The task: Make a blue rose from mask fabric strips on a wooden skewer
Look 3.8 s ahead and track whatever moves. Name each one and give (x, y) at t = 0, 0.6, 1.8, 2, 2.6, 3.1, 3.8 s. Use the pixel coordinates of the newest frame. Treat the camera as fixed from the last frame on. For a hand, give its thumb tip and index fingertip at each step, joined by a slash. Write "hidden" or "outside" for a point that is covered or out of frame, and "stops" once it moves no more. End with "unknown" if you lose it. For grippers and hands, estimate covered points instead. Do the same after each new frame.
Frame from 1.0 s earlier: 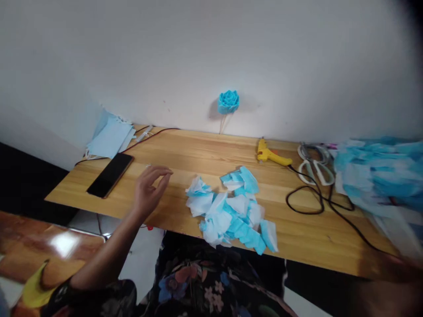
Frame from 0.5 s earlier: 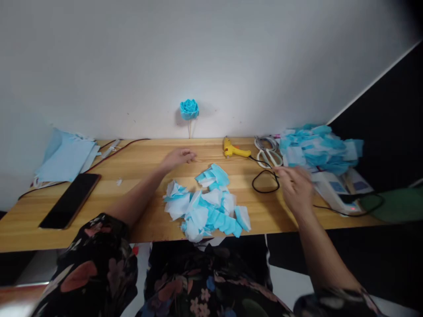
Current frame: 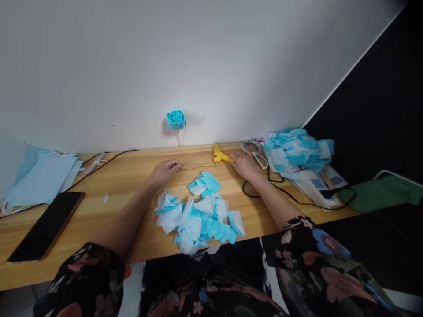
yellow hot glue gun: (221, 156) (232, 167) (242, 149) (241, 149) (238, 156) (234, 169) (234, 169)
right hand: (232, 163)/(230, 158) (252, 166)/(247, 162) (238, 163)/(238, 159) (239, 162)/(240, 160) (235, 166)/(233, 162) (251, 166)/(246, 162) (258, 162)/(262, 155)

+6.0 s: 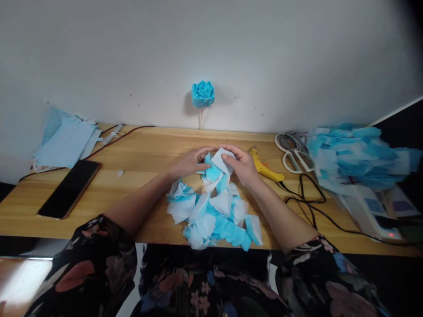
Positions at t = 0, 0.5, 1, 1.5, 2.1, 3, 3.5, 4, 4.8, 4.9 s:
thin white mask fabric piece: (222, 159) (235, 153) (226, 160) (215, 163) stops
blue mask fabric piece: hidden (213, 169) (209, 177) (209, 177) (217, 158) (222, 148) (220, 149) (219, 160) (218, 163) (221, 162)
blue and white mask fabric piece: hidden (193, 178) (193, 178) (193, 178) (204, 170) (203, 162) (199, 161) (200, 161) (199, 166) (200, 166)
left hand: (215, 168)/(219, 151) (213, 162)/(217, 152) (211, 166)/(216, 152) (210, 169)/(218, 155) (208, 153)/(213, 138) (211, 160)/(214, 141) (210, 157)/(212, 139) (212, 156)/(214, 141) (212, 155)/(215, 145) (212, 155)/(215, 144)
right hand: (221, 155)/(218, 147) (237, 143)/(233, 137) (226, 147)/(224, 145) (224, 150)/(223, 141) (220, 156)/(221, 158) (229, 147)/(227, 149) (227, 149)/(226, 147) (213, 163)/(217, 153) (214, 162)/(213, 165) (215, 161)/(215, 163)

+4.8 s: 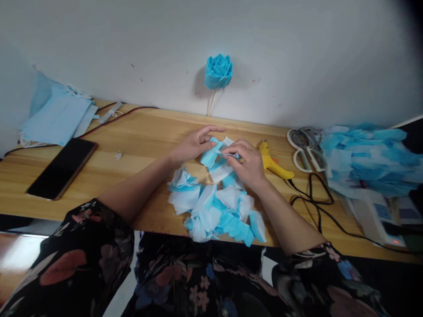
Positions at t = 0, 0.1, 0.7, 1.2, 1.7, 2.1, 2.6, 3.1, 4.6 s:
blue mask fabric piece: (228, 153) (232, 154) (246, 145) (247, 144) (237, 142) (226, 142) (222, 139) stops
blue and white mask fabric piece: (211, 155) (212, 155) (209, 146) (212, 146) (212, 148) (211, 147) (212, 148) (229, 138) (225, 147)
left hand: (222, 145)/(225, 133) (222, 145)/(225, 133) (215, 136)/(216, 124) (217, 137)/(220, 125) (218, 138)/(220, 125) (217, 137)/(219, 126) (219, 138)/(221, 126) (218, 139)/(219, 124) (222, 152)/(224, 141)
right hand: (223, 153)/(221, 156) (224, 151)/(223, 154) (244, 134)/(245, 126) (237, 140)/(243, 120) (228, 138)/(241, 120) (238, 133)/(236, 123) (215, 150)/(220, 153) (235, 138)/(236, 135) (237, 138)/(230, 138)

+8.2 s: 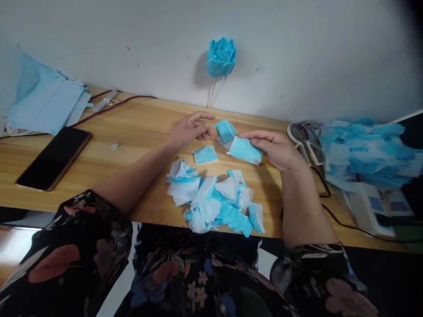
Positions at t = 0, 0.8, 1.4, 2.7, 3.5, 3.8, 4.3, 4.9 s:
blue and white mask fabric piece: (245, 151) (233, 162) stops
blue mask fabric piece with white edge: (206, 155) (211, 151) (219, 141) (215, 141) (216, 143) (215, 143) (215, 140) (214, 144)
left hand: (213, 126)/(213, 119) (219, 134)/(221, 126) (221, 140)/(223, 125) (222, 141)/(214, 143) (224, 145)/(214, 146) (224, 144)/(213, 145) (224, 142)/(213, 143) (226, 142)/(217, 146)
right hand: (245, 139)/(239, 137) (218, 151)/(215, 149) (230, 134)/(228, 126) (230, 139)/(228, 143) (230, 141)/(229, 144) (230, 138)/(230, 142) (229, 139)/(227, 144) (226, 142)/(225, 146)

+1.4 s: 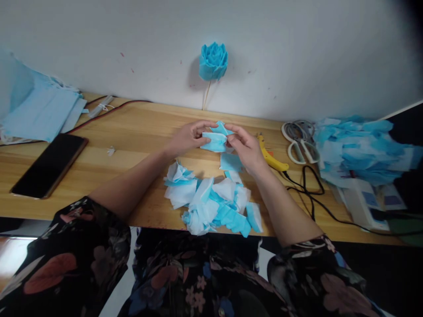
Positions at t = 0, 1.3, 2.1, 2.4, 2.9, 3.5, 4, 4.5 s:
left hand: (216, 142)/(218, 127) (217, 143)/(210, 145) (219, 147)/(210, 148) (219, 145)/(209, 147) (220, 143)/(209, 145) (221, 144)/(212, 148) (220, 147)/(210, 147) (220, 138)/(211, 144)
right hand: (225, 136)/(223, 128) (225, 140)/(224, 145) (226, 142)/(225, 145) (226, 139)/(225, 143) (225, 140)/(223, 145) (222, 144)/(221, 148) (222, 142)/(219, 145) (223, 141)/(222, 144)

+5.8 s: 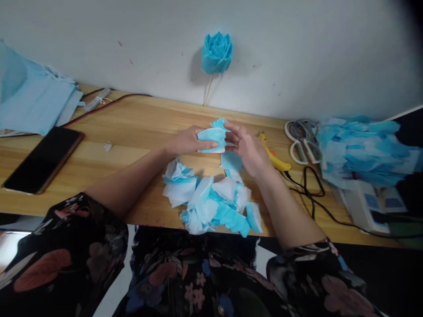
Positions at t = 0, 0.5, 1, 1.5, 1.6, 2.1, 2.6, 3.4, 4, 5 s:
blue mask fabric piece with white edge: (212, 140) (213, 140) (217, 134) (218, 134) (217, 135) (214, 140) (211, 142) (216, 139) (231, 130) (217, 131)
left hand: (221, 146)/(212, 146) (221, 132)/(211, 140) (216, 127)/(214, 136) (216, 130)/(214, 138) (216, 129)/(215, 138) (217, 127)/(218, 135) (215, 127)/(211, 135) (217, 121)/(215, 133) (215, 122)/(210, 132) (209, 117)/(208, 127)
right hand: (238, 125)/(223, 127) (221, 140)/(219, 132) (225, 135)/(229, 128) (232, 129)/(229, 134) (232, 129)/(229, 135) (222, 137)/(226, 142) (219, 140)/(225, 144) (216, 142)/(221, 147) (233, 130)/(235, 134) (229, 136)/(225, 129)

